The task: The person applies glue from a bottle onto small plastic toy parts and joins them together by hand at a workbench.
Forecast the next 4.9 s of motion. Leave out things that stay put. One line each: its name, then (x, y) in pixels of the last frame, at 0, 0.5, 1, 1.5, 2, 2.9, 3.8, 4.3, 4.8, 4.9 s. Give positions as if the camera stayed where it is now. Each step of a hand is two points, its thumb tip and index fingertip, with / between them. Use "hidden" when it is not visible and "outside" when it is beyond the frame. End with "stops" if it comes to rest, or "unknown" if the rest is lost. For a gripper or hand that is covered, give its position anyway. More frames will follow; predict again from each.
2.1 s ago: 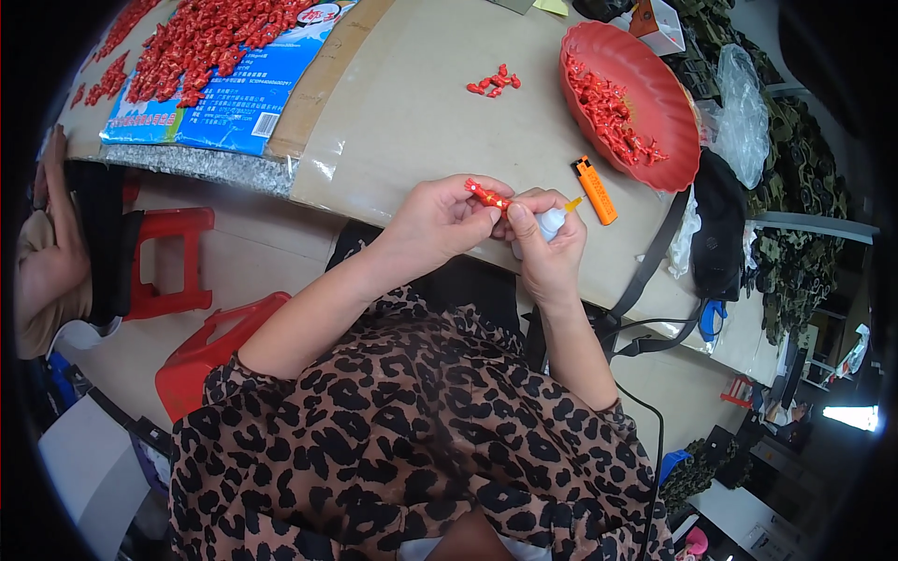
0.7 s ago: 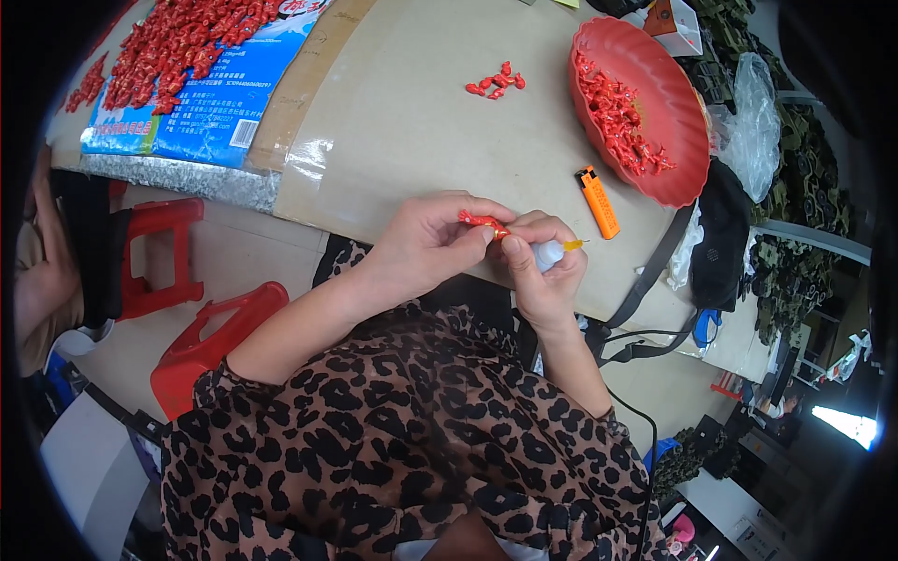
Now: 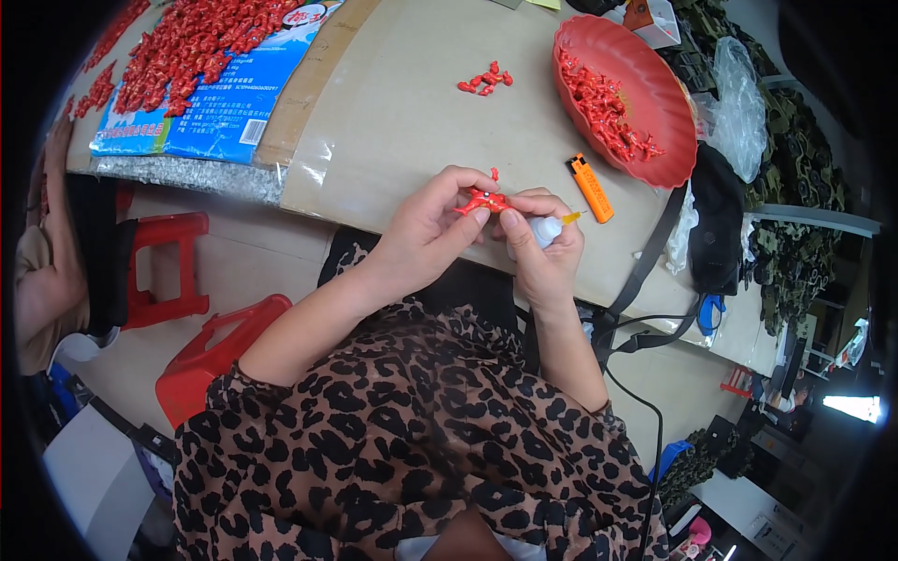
white glue bottle with yellow nozzle: (544, 230) (534, 210) (532, 206) (531, 203) (537, 199) (537, 203) (532, 196) (537, 218) stops
red plastic toy figure: (484, 201) (474, 193) (474, 196) (474, 196) (478, 188) (484, 180) (477, 180) (484, 189) (488, 196) (489, 196)
left hand: (488, 214)/(497, 191) (486, 208)/(496, 190) (483, 209)/(494, 195) (482, 209)/(493, 195) (488, 202)/(497, 191) (486, 188)/(497, 190) (484, 192)/(494, 191) (478, 172)/(498, 195) stops
right hand: (508, 218)/(512, 207) (499, 206)/(504, 205) (498, 209)/(504, 206) (498, 206)/(504, 206) (504, 197)/(509, 197) (510, 187)/(509, 193) (497, 191)/(499, 193) (512, 197)/(510, 205) unknown

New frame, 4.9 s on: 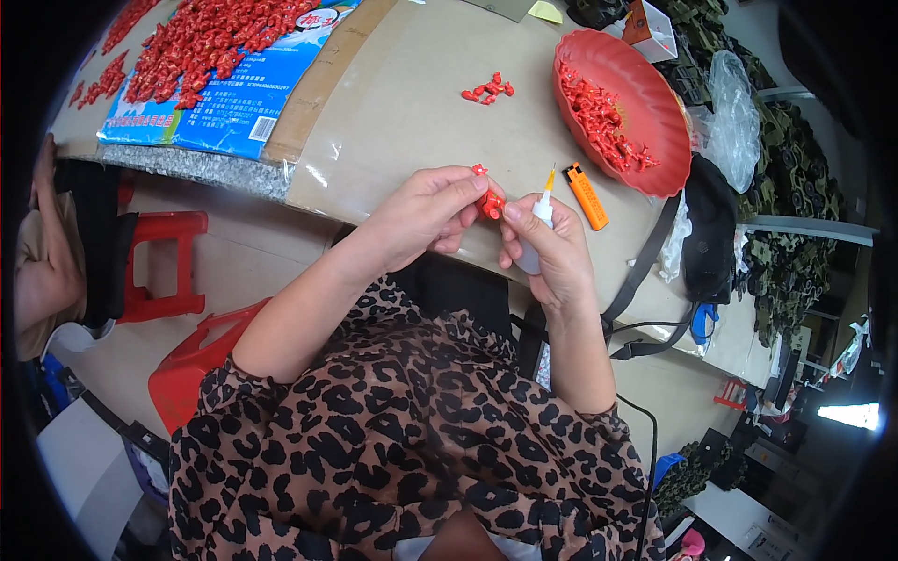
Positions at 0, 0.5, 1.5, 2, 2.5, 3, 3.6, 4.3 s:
white glue bottle with yellow nozzle: (536, 229) (540, 234) (544, 241) (544, 233) (546, 209) (584, 189) (565, 210) (563, 210)
red plastic toy figure: (490, 201) (563, 106) hidden hidden hidden hidden hidden hidden
red plastic toy figure: hidden hidden hidden outside (469, 171) (471, 175) (473, 180) hidden
left hand: (484, 181)/(502, 203) (566, 123)/(557, 135) outside outside (460, 181)/(476, 173) (481, 190)/(485, 172) (488, 194)/(481, 171) unknown
right hand: (517, 207)/(514, 217) (534, 233)/(534, 216) (552, 240)/(534, 215) (556, 232)/(540, 197) (552, 208)/(556, 178) (608, 191)/(590, 175) (565, 208)/(572, 197) (561, 208)/(570, 199)

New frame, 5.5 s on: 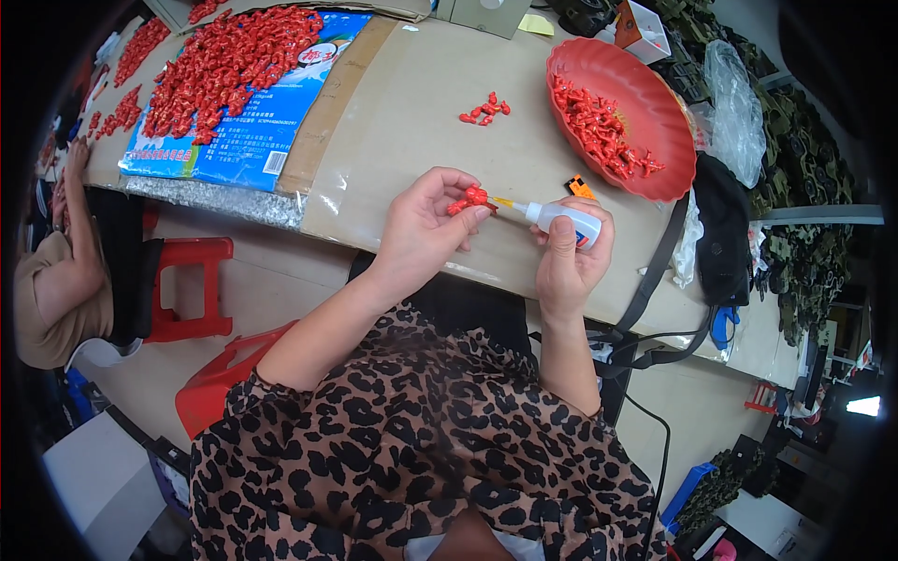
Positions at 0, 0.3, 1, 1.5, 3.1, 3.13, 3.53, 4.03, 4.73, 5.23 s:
red plastic toy figure: (471, 198) (472, 199) (475, 198) (456, 195) (452, 217) (453, 217) (465, 210) (461, 212) (461, 215) (467, 201)
left hand: (487, 211)/(480, 191) (487, 210)/(479, 189) (485, 212)/(471, 188) (451, 180)/(461, 179) (455, 205)/(457, 211) (455, 205)/(457, 211) (456, 178)/(469, 203) (460, 170)/(472, 212) (461, 172)/(470, 214) (446, 177)/(473, 198)
right hand: (562, 220)/(571, 211) (563, 220)/(570, 209) (586, 210)/(580, 201) (601, 197)/(580, 193) (552, 217)/(555, 204) (553, 217)/(556, 205) (596, 196)/(572, 197) (577, 204)/(564, 199) (556, 209)/(559, 201) (580, 214)/(563, 211)

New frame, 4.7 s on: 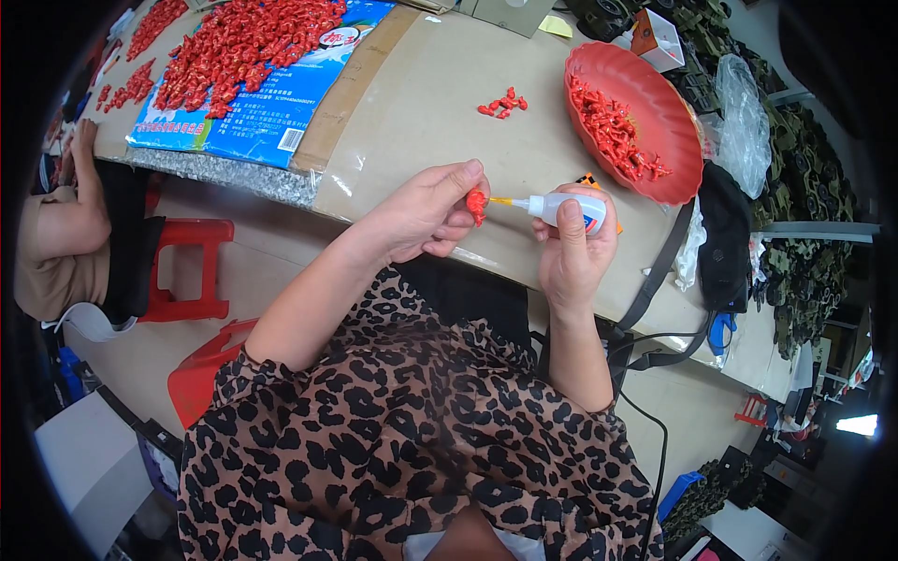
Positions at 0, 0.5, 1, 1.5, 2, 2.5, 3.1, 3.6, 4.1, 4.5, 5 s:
white glue bottle with yellow nozzle: (568, 210) (566, 218) (561, 230) (556, 230) (578, 205) (564, 138) (540, 124) (571, 172) (565, 233) (566, 239) (563, 242)
red plastic toy figure: (476, 203) (483, 189) (482, 178) (480, 179) (486, 181) (473, 189) (474, 193) (483, 187) (503, 208) (503, 213) (507, 220)
small red plastic toy part: hidden hidden hidden hidden hidden hidden hidden (531, 151) (528, 207) (527, 213) (521, 217)
left hand: (479, 160)/(484, 203) (463, 164)/(488, 187) (466, 189)/(483, 167) (466, 192)/(482, 166) (464, 173)/(484, 170) (453, 155)/(479, 186) (455, 154)/(483, 183) (456, 148)/(490, 174) (492, 186)/(510, 201) (495, 194)/(511, 209) (499, 199)/(512, 210)
right hand: (571, 203)/(573, 196) (592, 210)/(575, 206) (571, 222)/(569, 218) (560, 219)/(561, 217) (576, 205)/(585, 191) (545, 135)/(558, 125) (521, 127)/(532, 130) (540, 154)/(539, 151) (537, 214)/(536, 207) (537, 220)/(537, 212) (535, 225)/(532, 220)

